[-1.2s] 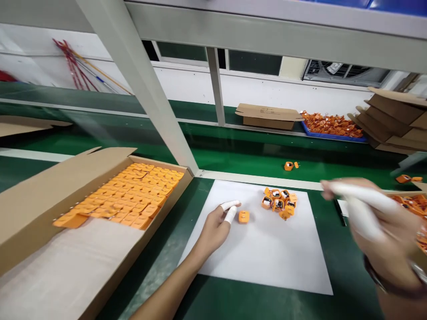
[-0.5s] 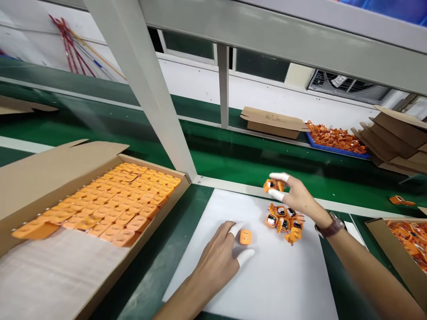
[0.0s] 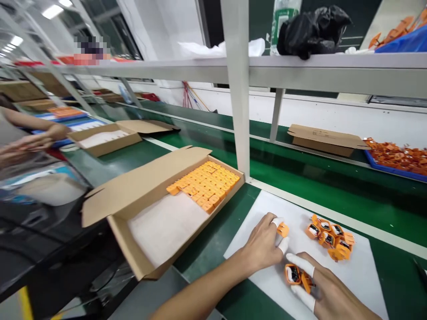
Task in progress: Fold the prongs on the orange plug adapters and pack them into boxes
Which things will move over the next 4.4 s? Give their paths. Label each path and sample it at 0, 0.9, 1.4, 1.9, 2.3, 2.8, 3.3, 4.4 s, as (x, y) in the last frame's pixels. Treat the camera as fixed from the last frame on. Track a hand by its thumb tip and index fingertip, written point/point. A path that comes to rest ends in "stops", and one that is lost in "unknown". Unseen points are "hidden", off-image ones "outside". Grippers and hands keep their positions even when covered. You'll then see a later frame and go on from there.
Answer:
orange plug adapter: (283, 229) (173, 191) (175, 191) hidden hidden hidden hidden hidden
orange plug adapter: (295, 276) hidden hidden (298, 272) (316, 270) (306, 252) (300, 247) (313, 249)
left hand: (284, 242)/(289, 226) (169, 198)/(175, 191) (177, 196)/(178, 185) (240, 231)/(244, 214) (317, 281)/(317, 262) (300, 257)/(306, 254) (297, 253)/(305, 249) (309, 255)/(310, 246)

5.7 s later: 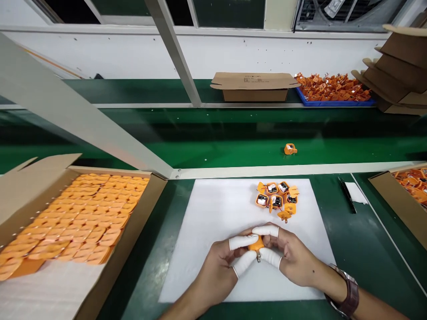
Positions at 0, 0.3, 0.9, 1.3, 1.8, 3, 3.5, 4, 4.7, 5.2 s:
orange plug adapter: (256, 244) (257, 242) (244, 241) (249, 244) (238, 238) outside (21, 270) hidden hidden hidden
orange plug adapter: (290, 149) (290, 149) (290, 149) (258, 150) (243, 273) (258, 263) (257, 266) (256, 269) (264, 304) (261, 279)
left hand: (257, 256)/(262, 239) (258, 254)/(263, 237) (248, 252)/(249, 229) (253, 254)/(253, 233) (237, 241)/(241, 227) outside outside/(19, 265) outside (263, 257)/(265, 242) (261, 249)/(258, 237)
right hand: (257, 252)/(254, 240) (259, 251)/(252, 237) (276, 228)/(266, 201) (255, 153)/(259, 147) (269, 255)/(244, 248) (266, 261)/(259, 234) unknown

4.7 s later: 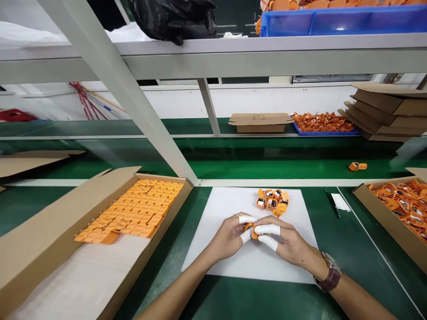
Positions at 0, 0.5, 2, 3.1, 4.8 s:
orange plug adapter: (252, 230) (253, 228) (255, 219) (246, 219) (94, 235)
left hand: (257, 234)/(259, 225) (256, 229)/(255, 224) (257, 230)/(260, 224) (242, 222)/(247, 215) (110, 233)/(109, 220)
right hand: (262, 242)/(253, 234) (260, 240)/(253, 228) (257, 232)/(254, 220) (260, 235)/(253, 224) (268, 246)/(257, 231)

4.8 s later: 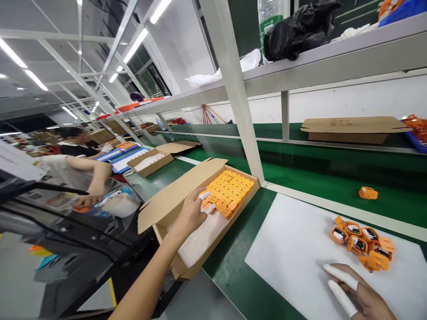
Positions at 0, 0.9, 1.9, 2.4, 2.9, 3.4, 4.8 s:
orange plug adapter: (367, 193) (367, 193) (334, 264) (378, 302) (361, 268) (353, 257) (352, 246)
left hand: (211, 206)/(212, 196) (327, 271)/(330, 277) (337, 264)/(337, 250) (340, 274)/(338, 263) (333, 266)/(333, 259) (328, 265)/(333, 255) (331, 266)/(332, 259)

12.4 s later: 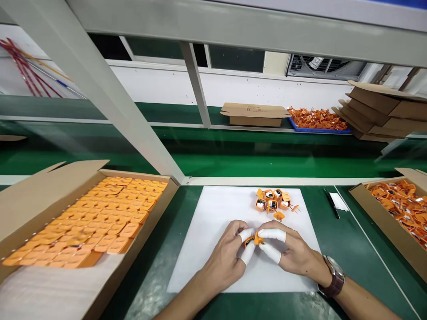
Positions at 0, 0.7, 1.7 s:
left hand: (250, 243)/(259, 235) (255, 235)/(250, 231) (257, 248)/(259, 234)
right hand: (267, 247)/(257, 235) (265, 247)/(256, 233) (258, 245)/(252, 230)

